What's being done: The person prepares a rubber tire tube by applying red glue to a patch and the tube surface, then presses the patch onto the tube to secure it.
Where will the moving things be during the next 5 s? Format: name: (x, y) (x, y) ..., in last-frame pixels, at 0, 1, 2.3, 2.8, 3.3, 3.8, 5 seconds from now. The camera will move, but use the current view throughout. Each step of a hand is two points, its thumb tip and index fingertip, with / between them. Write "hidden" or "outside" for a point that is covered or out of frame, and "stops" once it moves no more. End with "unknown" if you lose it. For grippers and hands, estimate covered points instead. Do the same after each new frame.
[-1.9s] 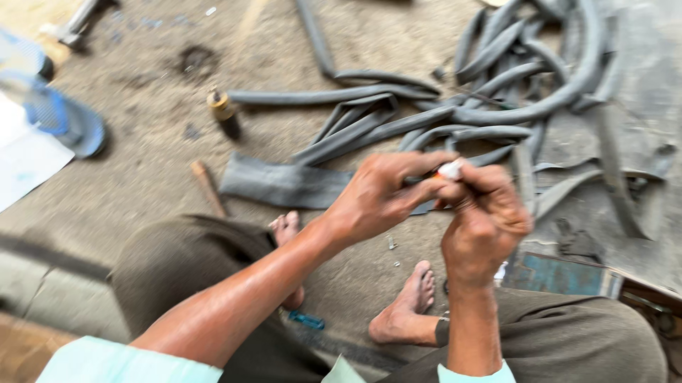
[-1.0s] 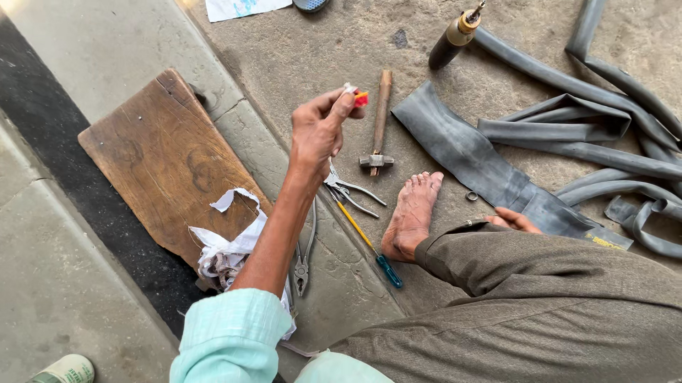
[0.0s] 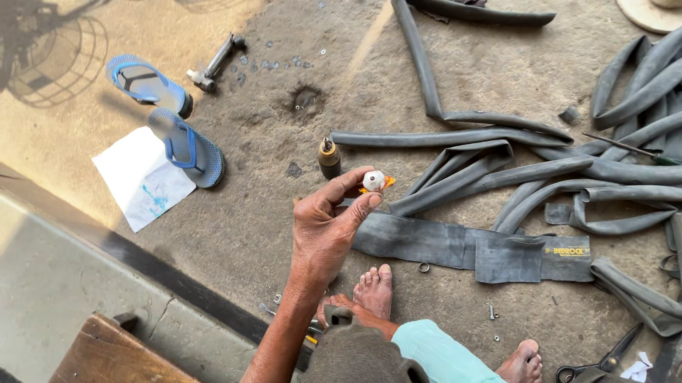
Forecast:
small orange glue tube with white top: (375, 182) (636, 221) (584, 249) (579, 245) (582, 247) (574, 257) (546, 254)
metal pliers: (344, 305) outside (605, 300) (601, 297) (604, 297) (600, 302) (565, 298)
left hand: (378, 200)/(369, 169) (618, 243)/(626, 202) (569, 257)/(578, 239) (566, 255)/(572, 236) (571, 260)/(576, 235) (572, 251)/(565, 241) (570, 237)/(552, 249)
right hand: (363, 301)/(351, 295) (608, 322)/(621, 277) (534, 295)/(551, 264) (535, 295)/(550, 263) (544, 290)/(555, 263) (547, 290)/(555, 263) (518, 301)/(515, 282)

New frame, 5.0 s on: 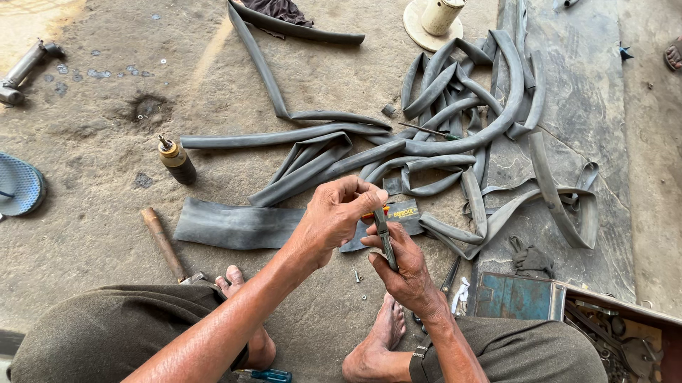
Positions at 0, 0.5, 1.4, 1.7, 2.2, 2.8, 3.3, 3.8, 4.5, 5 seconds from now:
small orange glue tube with white top: (376, 210) (368, 212) (361, 214) (370, 213) (362, 213) (374, 202) (371, 200) (374, 203) (376, 209) (370, 200)
left hand: (379, 187)/(378, 204) (367, 180)/(374, 205) (366, 176)/(369, 207) (370, 181)/(368, 208) (361, 172)/(367, 207) (372, 217)/(370, 187) (366, 209)/(366, 193) (366, 213)/(364, 193) (367, 219)/(370, 198) (362, 209)/(363, 192)
right hand: (369, 257)/(363, 242) (363, 264)/(359, 251) (361, 269)/(356, 257) (362, 267)/(358, 256) (363, 268)/(358, 249) (368, 263)/(364, 252) (363, 256)/(364, 221) (367, 255)/(368, 237) (362, 258)/(366, 241) (362, 257)/(365, 236)

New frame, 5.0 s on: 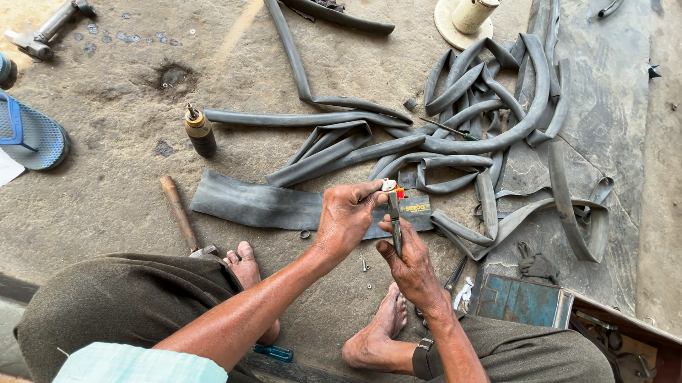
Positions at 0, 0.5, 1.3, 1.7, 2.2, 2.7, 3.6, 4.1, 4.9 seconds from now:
small orange glue tube with white top: (392, 188) (396, 187) (389, 191) (385, 193) (340, 202) (336, 184) hidden hidden hidden
metal pliers: (395, 219) (397, 220) (392, 219) (391, 220) (353, 217) (347, 197) hidden hidden hidden
left hand: (384, 196)/(386, 180) (383, 198)/(386, 180) (380, 197)/(383, 180) (374, 204)/(376, 181) (304, 206)/(320, 188) (301, 195)/(304, 179) (313, 130)/(309, 128) (344, 132)/(343, 112) (353, 110)/(356, 103)
right hand: (378, 244)/(382, 224) (381, 245)/(382, 222) (376, 243)/(382, 235) (377, 245)/(385, 243) (354, 237)/(364, 233) (359, 213)/(360, 209) (359, 210)/(361, 200) (359, 214)/(362, 200) (360, 229)/(365, 210)

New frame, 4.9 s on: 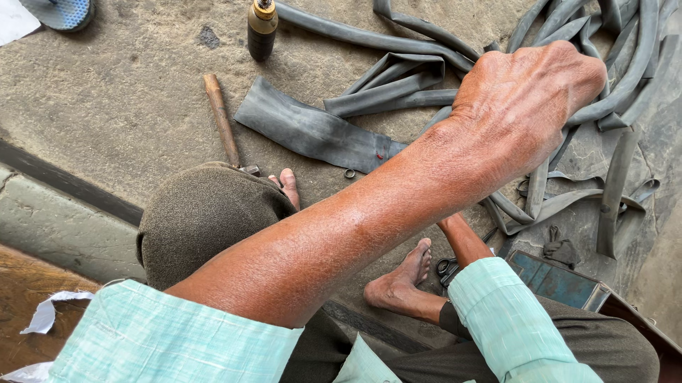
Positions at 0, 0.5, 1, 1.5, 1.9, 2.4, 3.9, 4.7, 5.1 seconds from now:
small orange glue tube with white top: hidden (391, 156) (411, 166) (433, 176) (452, 185) hidden (489, 200) stops
metal pliers: hidden hidden hidden (487, 193) (468, 199) (476, 195) (493, 234) (494, 232) (489, 232)
left hand: (560, 98)/(574, 91) (555, 105)/(570, 98) (542, 109)/(563, 99) (524, 111)/(537, 103) (520, 111)/(528, 104) (513, 105)/(523, 98) (486, 214)/(477, 209) (488, 207)/(485, 204) (488, 208)/(485, 206)
right hand: (408, 195)/(416, 175) (413, 199)/(422, 177) (431, 201)/(436, 188) (481, 212)/(484, 203) (468, 215)/(485, 213) (478, 209)/(485, 199) (491, 268)/(498, 266) (484, 262)/(472, 248) (475, 259)/(469, 267)

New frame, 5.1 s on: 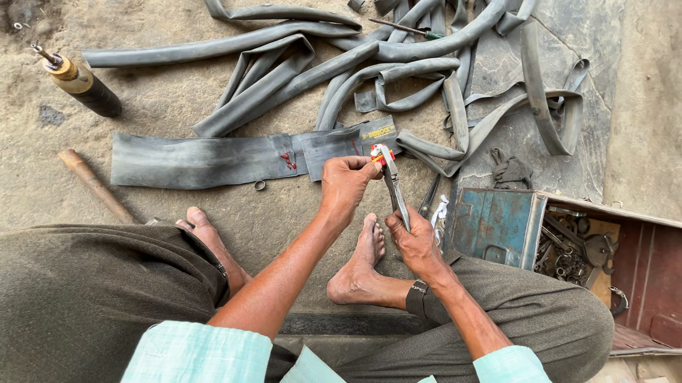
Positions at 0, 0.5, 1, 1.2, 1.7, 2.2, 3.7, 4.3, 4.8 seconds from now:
small orange glue tube with white top: (382, 154) (382, 158) (381, 165) (380, 165) (367, 143) (367, 145) (376, 162) (377, 149) (376, 169)
metal pliers: (394, 186) (395, 191) (393, 197) (391, 196) (380, 166) (380, 167) (385, 186) (390, 169) (389, 192)
left hand: (378, 166)/(378, 164) (376, 168)/(376, 167) (374, 173)/(373, 171) (374, 173)/(373, 170) (327, 149)/(322, 142) (312, 165)/(307, 162) (325, 169)/(308, 177) stops
right hand: (387, 218)/(390, 225) (394, 224)/(392, 208) (394, 225)/(398, 224) (393, 224)/(401, 226) (380, 182)/(396, 188) (379, 182)/(391, 188) (383, 197)/(389, 204) (391, 182)/(403, 189) (389, 204)/(397, 219)

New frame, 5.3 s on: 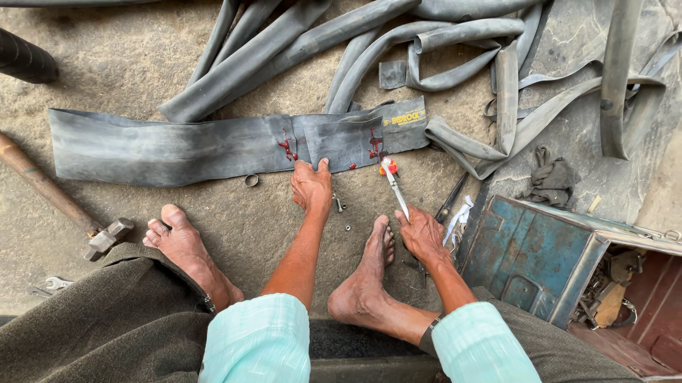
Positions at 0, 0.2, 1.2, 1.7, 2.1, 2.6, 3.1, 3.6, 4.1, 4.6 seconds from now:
small orange glue tube with white top: (388, 166) (398, 163) (372, 127) (377, 123) (415, 142) (414, 184) (414, 184) (414, 184) (414, 184) hidden
metal pliers: (397, 193) (410, 191) (386, 152) (391, 148) (424, 175) (421, 207) stops
left hand: (326, 161)/(310, 169) (326, 161)/(309, 168) (330, 161)/(314, 168) (330, 162)/(314, 168) (331, 161)/(313, 167) (331, 162)/(313, 169) (330, 163)/(312, 171) (331, 161)/(314, 173) (346, 144)/(341, 122) (341, 149)/(343, 118)
right hand: (398, 210)/(403, 213) (409, 210)/(417, 216) (396, 173)/(405, 178) (395, 168)/(404, 175) (417, 193)/(422, 209) (384, 198)/(376, 170) (376, 191)/(364, 182) (404, 160)/(376, 141) (396, 145)/(366, 129) (393, 151)/(371, 116)

